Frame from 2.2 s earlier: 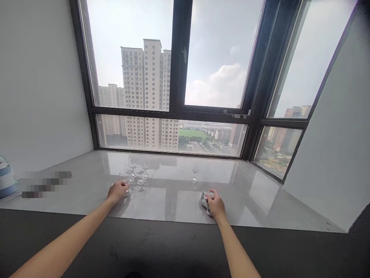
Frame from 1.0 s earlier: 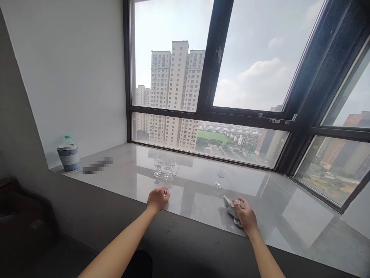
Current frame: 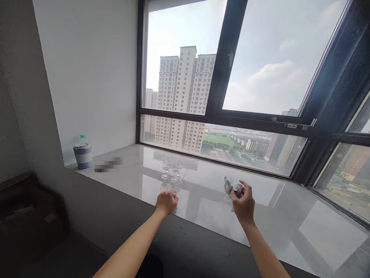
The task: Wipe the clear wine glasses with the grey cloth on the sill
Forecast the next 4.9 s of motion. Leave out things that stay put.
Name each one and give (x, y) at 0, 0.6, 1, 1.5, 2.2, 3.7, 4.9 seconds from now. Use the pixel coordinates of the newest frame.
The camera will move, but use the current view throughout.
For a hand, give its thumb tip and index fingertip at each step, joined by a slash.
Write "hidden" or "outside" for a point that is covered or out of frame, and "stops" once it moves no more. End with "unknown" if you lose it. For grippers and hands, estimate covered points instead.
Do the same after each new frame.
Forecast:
grey cloth: (232, 188) (175, 176) (173, 174) (172, 177) (172, 182) (170, 181) (181, 174)
right hand: (232, 189)/(239, 181) (181, 178)/(181, 165) (176, 176)/(177, 165) (174, 175)/(175, 163) (169, 174)/(170, 169) (164, 180)/(170, 167) (188, 173)/(191, 168)

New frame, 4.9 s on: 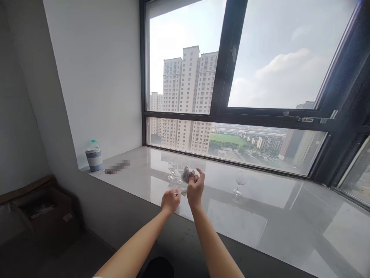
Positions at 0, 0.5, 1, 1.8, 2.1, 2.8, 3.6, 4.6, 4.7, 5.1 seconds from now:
grey cloth: (187, 175) (182, 199) (221, 210) (253, 216) (254, 214) (257, 217) stops
clear wine glass: (176, 188) (176, 187) (175, 184) (180, 186) (201, 186) (242, 189) stops
left hand: (177, 193)/(179, 194) (177, 186)/(176, 188) (178, 188)/(177, 191) (183, 191)/(179, 197) (206, 195)/(202, 195) (247, 198)/(239, 196) (184, 180)/(181, 182) (186, 185)/(185, 186) stops
right hand: (194, 174)/(196, 169) (184, 194)/(189, 186) (226, 210)/(228, 199) (255, 217)/(266, 212) (256, 217)/(266, 213) (258, 218)/(268, 213) (258, 219)/(268, 216) (259, 219)/(266, 217) stops

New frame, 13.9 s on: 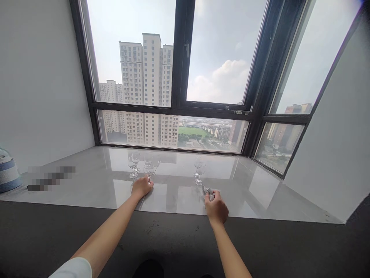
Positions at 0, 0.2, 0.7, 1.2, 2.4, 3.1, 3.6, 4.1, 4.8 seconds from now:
grey cloth: (209, 193) (209, 193) (210, 193) (209, 193) (209, 193) (210, 193) (209, 194) (208, 194) (187, 177)
clear wine glass: (149, 170) (149, 169) (149, 169) (149, 169) (149, 170) (150, 170) (163, 186) stops
left hand: (151, 182)/(148, 182) (151, 181)/(149, 182) (151, 182)/(149, 182) (151, 182)/(149, 182) (151, 181)/(149, 182) (151, 182)/(148, 182) (164, 198)/(163, 197) stops
right hand: (209, 194)/(211, 193) (209, 194)/(211, 193) (209, 194)/(211, 193) (209, 194)/(211, 193) (209, 194)/(211, 193) (209, 194)/(212, 193) (209, 194)/(211, 193) (208, 195)/(211, 192) (187, 178)/(192, 170)

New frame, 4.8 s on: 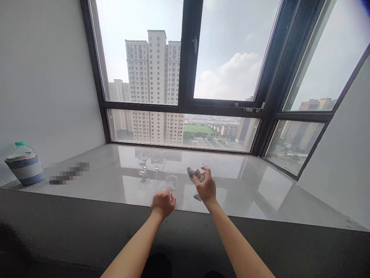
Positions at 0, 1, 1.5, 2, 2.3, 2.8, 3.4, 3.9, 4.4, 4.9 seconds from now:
grey cloth: (196, 175) (171, 173) (165, 176) (165, 174) (165, 175) (166, 176) (169, 178) (171, 176) (168, 181) (175, 176)
left hand: (172, 195)/(170, 193) (171, 196)/(171, 194) (171, 196)/(170, 195) (171, 196)/(170, 195) (171, 196)/(170, 196) (171, 197)/(171, 194) (171, 196)/(170, 185) (172, 197)/(171, 198) (170, 195)/(169, 198) (168, 193)/(169, 190)
right hand: (196, 176)/(201, 169) (181, 174)/(171, 161) (172, 177)/(169, 164) (163, 180)/(168, 164) (162, 177)/(171, 162) (166, 176)/(170, 161) (161, 184)/(167, 165) (166, 176)/(167, 165) (170, 174)/(172, 163) (182, 169)/(186, 159)

